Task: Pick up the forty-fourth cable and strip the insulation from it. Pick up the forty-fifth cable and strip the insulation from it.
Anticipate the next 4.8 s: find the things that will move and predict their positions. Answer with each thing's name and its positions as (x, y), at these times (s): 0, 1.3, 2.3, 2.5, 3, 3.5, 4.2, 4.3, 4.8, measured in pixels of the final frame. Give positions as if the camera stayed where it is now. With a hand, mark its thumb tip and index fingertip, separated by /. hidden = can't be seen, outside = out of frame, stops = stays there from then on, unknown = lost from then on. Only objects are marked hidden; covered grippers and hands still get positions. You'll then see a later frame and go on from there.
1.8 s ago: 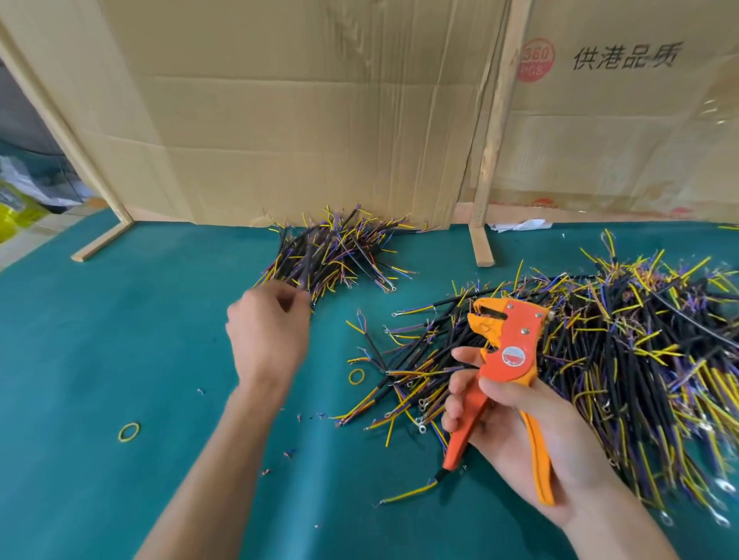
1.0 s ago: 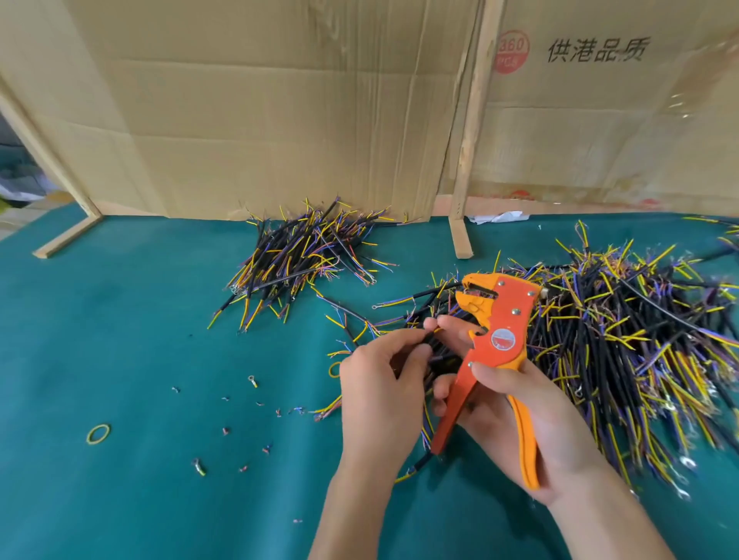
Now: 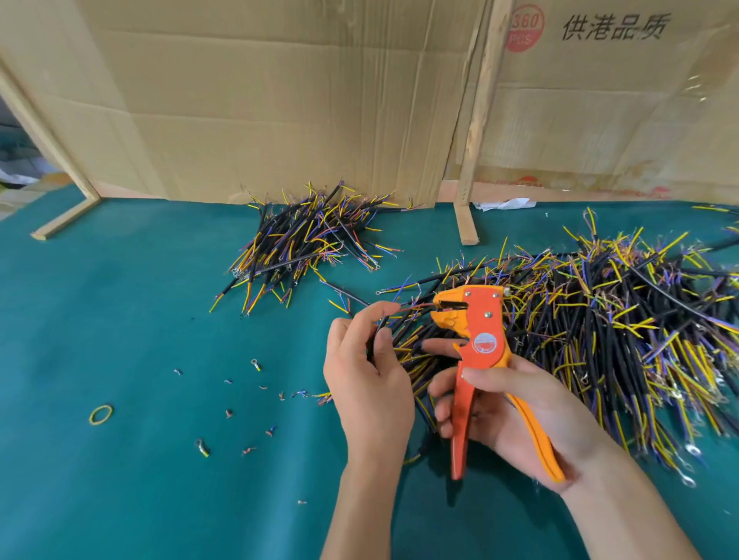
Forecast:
orange wire stripper: (484, 350) (483, 345) (531, 326) (510, 328) (494, 331) (479, 344) (489, 344) (486, 344) (517, 334)
black cable with colored wires: hidden hidden hidden (288, 240) (350, 271) (378, 320) (377, 336) (377, 334) (363, 333)
left hand: (380, 333)/(400, 304) (384, 322)/(396, 319) (382, 248)/(393, 229) (296, 267)/(303, 266) (360, 269)/(375, 252) (394, 313)/(406, 303) (395, 320)/(411, 313) (394, 319)/(409, 312) (382, 309)/(391, 314)
right hand: (456, 382)/(421, 350) (455, 367)/(421, 353) (510, 330)/(477, 318) (491, 352)/(451, 318) (479, 333)/(445, 307) (447, 351)/(422, 327) (455, 334)/(423, 349) (450, 337)/(419, 352) (479, 341)/(459, 334)

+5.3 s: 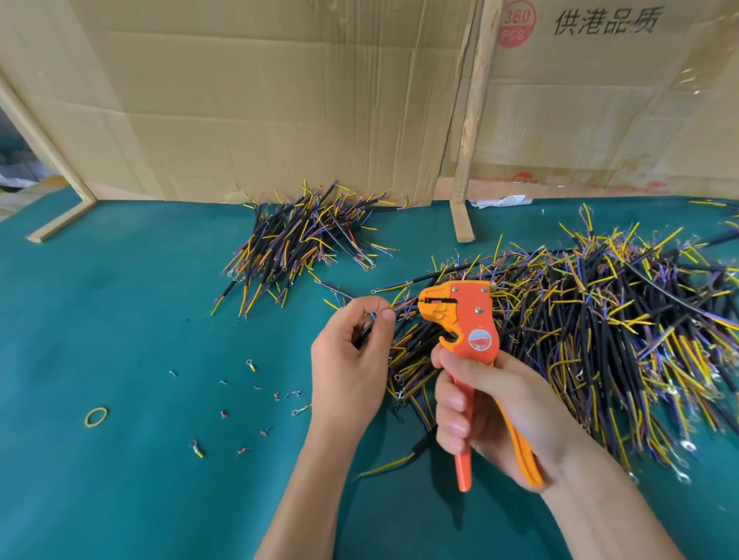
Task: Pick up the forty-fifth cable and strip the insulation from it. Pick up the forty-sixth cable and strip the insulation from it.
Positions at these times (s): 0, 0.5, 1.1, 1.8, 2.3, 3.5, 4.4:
orange wire stripper: (476, 345) (527, 327) (485, 335) (503, 330) (497, 331) (493, 340) (481, 343)
black cable with colored wires: hidden hidden (243, 266) (388, 363) (401, 331) (372, 341) (385, 331)
left hand: (386, 312)/(392, 322) (397, 269)/(414, 259) (245, 282)/(253, 273) (378, 378)/(391, 362) (418, 322)/(433, 312) (387, 317)/(392, 309) (406, 314)/(416, 307)
right hand: (434, 363)/(430, 366) (493, 334)/(467, 315) (449, 353)/(431, 332) (472, 345)/(440, 316) (465, 349)/(435, 312) (454, 350)/(427, 340) (442, 342)/(417, 354)

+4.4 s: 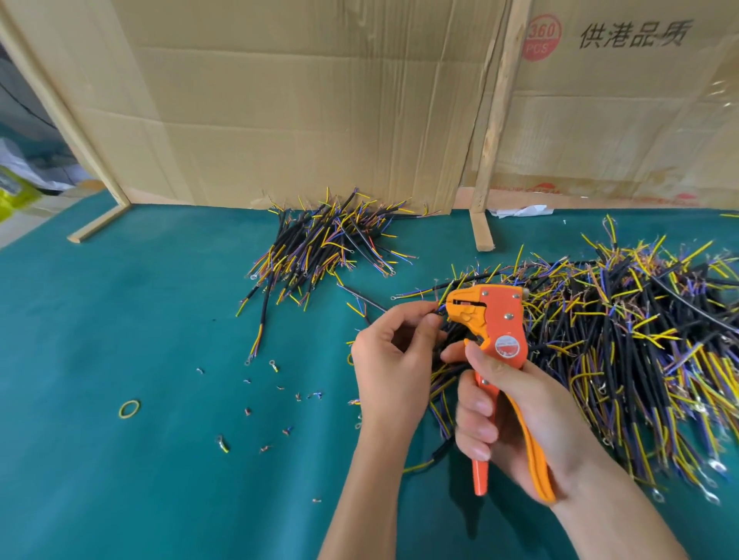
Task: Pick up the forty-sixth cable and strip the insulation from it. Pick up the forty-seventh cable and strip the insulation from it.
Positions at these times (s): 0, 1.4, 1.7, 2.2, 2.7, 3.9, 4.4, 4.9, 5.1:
orange wire stripper: (503, 352) (496, 342) (487, 346) (487, 350) (499, 352) (502, 355) (520, 342) (509, 334) (466, 351)
black cable with colored wires: (264, 306) (241, 307) (313, 289) (398, 325) (403, 338) (397, 337) (403, 338) (397, 348) (397, 348)
left hand: (428, 321)/(437, 314) (228, 296)/(227, 290) (323, 292)/(328, 274) (410, 319)/(415, 304) (414, 329)/(424, 317) (411, 334)/(419, 322) (421, 326)/(424, 314) (328, 251)/(337, 236) (279, 259)/(271, 258)
right hand: (464, 350)/(438, 361) (473, 370)/(449, 330) (468, 348)/(442, 323) (458, 365)/(436, 331) (463, 376)/(437, 342) (461, 363)/(450, 372) (471, 358)/(462, 352) (490, 366)/(459, 317) (439, 409)/(410, 340)

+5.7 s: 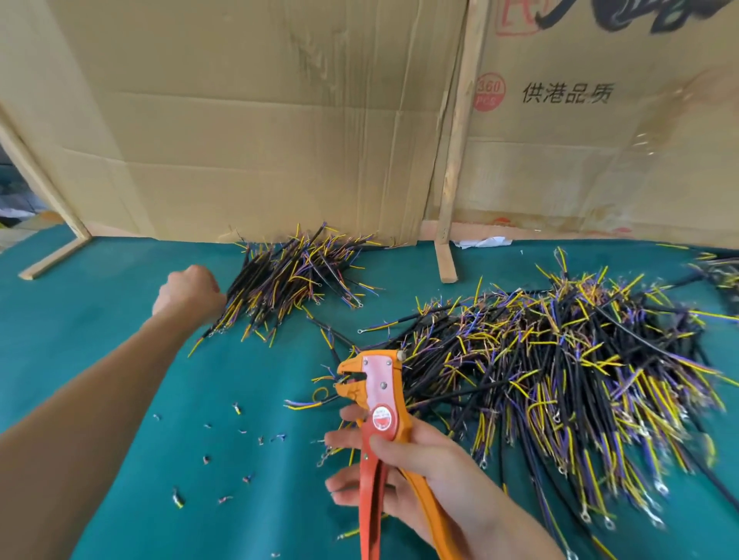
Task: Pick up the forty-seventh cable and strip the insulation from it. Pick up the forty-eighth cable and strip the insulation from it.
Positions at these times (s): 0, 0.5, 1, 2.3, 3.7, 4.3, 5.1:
orange wire stripper: (383, 424) (495, 428) (508, 419) (398, 383) (397, 366) (400, 359) (408, 354)
black cable with colored wires: hidden hidden hidden (268, 268) (322, 333) (328, 342) (326, 347)
large pile of black cables: (548, 358) (560, 365) (569, 353) (552, 349) stops
left hand: (214, 298)/(209, 295) (401, 419)/(352, 363) (450, 376)/(421, 345) (265, 282)/(266, 275) (329, 333)/(329, 325) (340, 328)/(348, 328) (346, 337)/(351, 339)
right hand: (354, 444)/(335, 418) (473, 446)/(435, 410) (483, 426)/(453, 398) (381, 388)/(350, 375) (375, 379)/(351, 360) (373, 373)/(355, 355) (392, 366)/(369, 345)

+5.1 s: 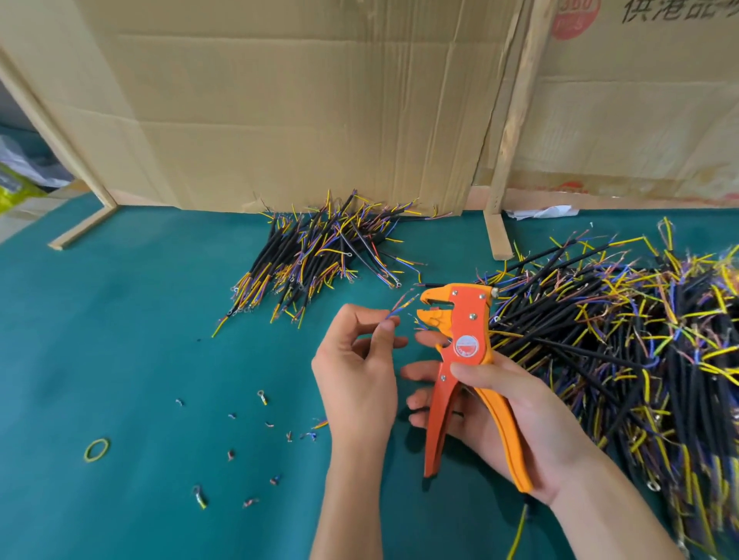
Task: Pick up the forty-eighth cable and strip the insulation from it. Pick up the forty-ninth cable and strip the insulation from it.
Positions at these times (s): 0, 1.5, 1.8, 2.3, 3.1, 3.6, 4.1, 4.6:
orange wire stripper: (465, 353) (481, 343) (457, 347) (463, 352) (458, 352) (455, 352) (455, 351) (464, 343)
black cable with colored wires: (364, 341) (354, 348) (354, 344) (365, 344) (388, 382) stops
black cable with colored wires: hidden hidden hidden hidden (308, 312) (319, 304) (323, 321) (378, 335)
left hand: (385, 325)/(393, 330) (368, 322)/(378, 320) (365, 318)/(377, 325) (375, 321)/(386, 332) (352, 348)/(316, 327) (322, 330)/(325, 314) (350, 352)/(337, 340) (378, 343)/(384, 338)
right hand: (448, 371)/(414, 338) (465, 364)/(440, 326) (443, 363)/(411, 328) (429, 371)/(403, 352) (422, 388)/(404, 357) (422, 386)/(401, 358) (422, 382)/(400, 357) (440, 377)/(406, 344)

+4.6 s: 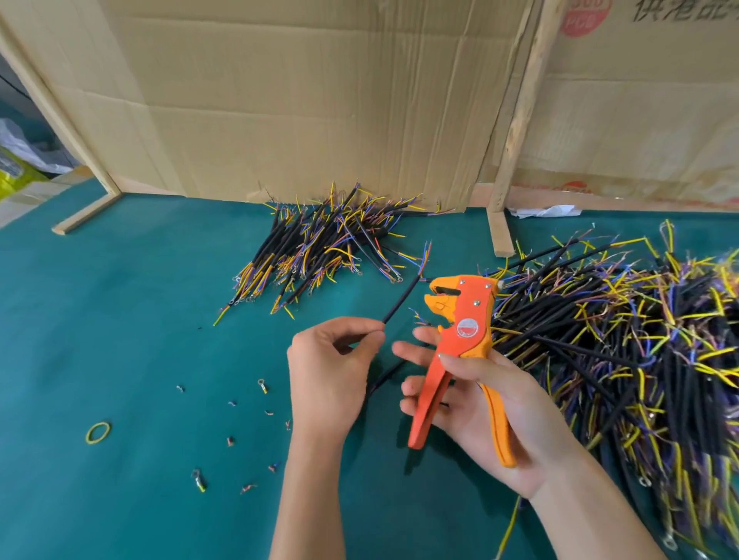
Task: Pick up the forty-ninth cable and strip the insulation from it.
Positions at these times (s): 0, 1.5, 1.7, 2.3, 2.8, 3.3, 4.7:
orange wire stripper: (464, 336) (486, 324) (486, 327) (459, 349) (460, 345) (460, 349) (465, 348)
black cable with colored wires: (379, 327) (389, 338) (367, 338) (354, 330) (354, 328) (363, 331) (364, 335)
left hand: (378, 335)/(385, 330) (422, 321)/(425, 327) (389, 314)/(395, 318) (372, 309)/(383, 309) (374, 306)/(386, 308) (383, 310)/(395, 311) (382, 311)/(394, 324)
right hand: (440, 368)/(406, 336) (460, 353)/(427, 311) (456, 345)/(428, 311) (425, 387)/(401, 358) (429, 360)/(397, 354) (429, 370)/(397, 363) (434, 370)/(410, 351)

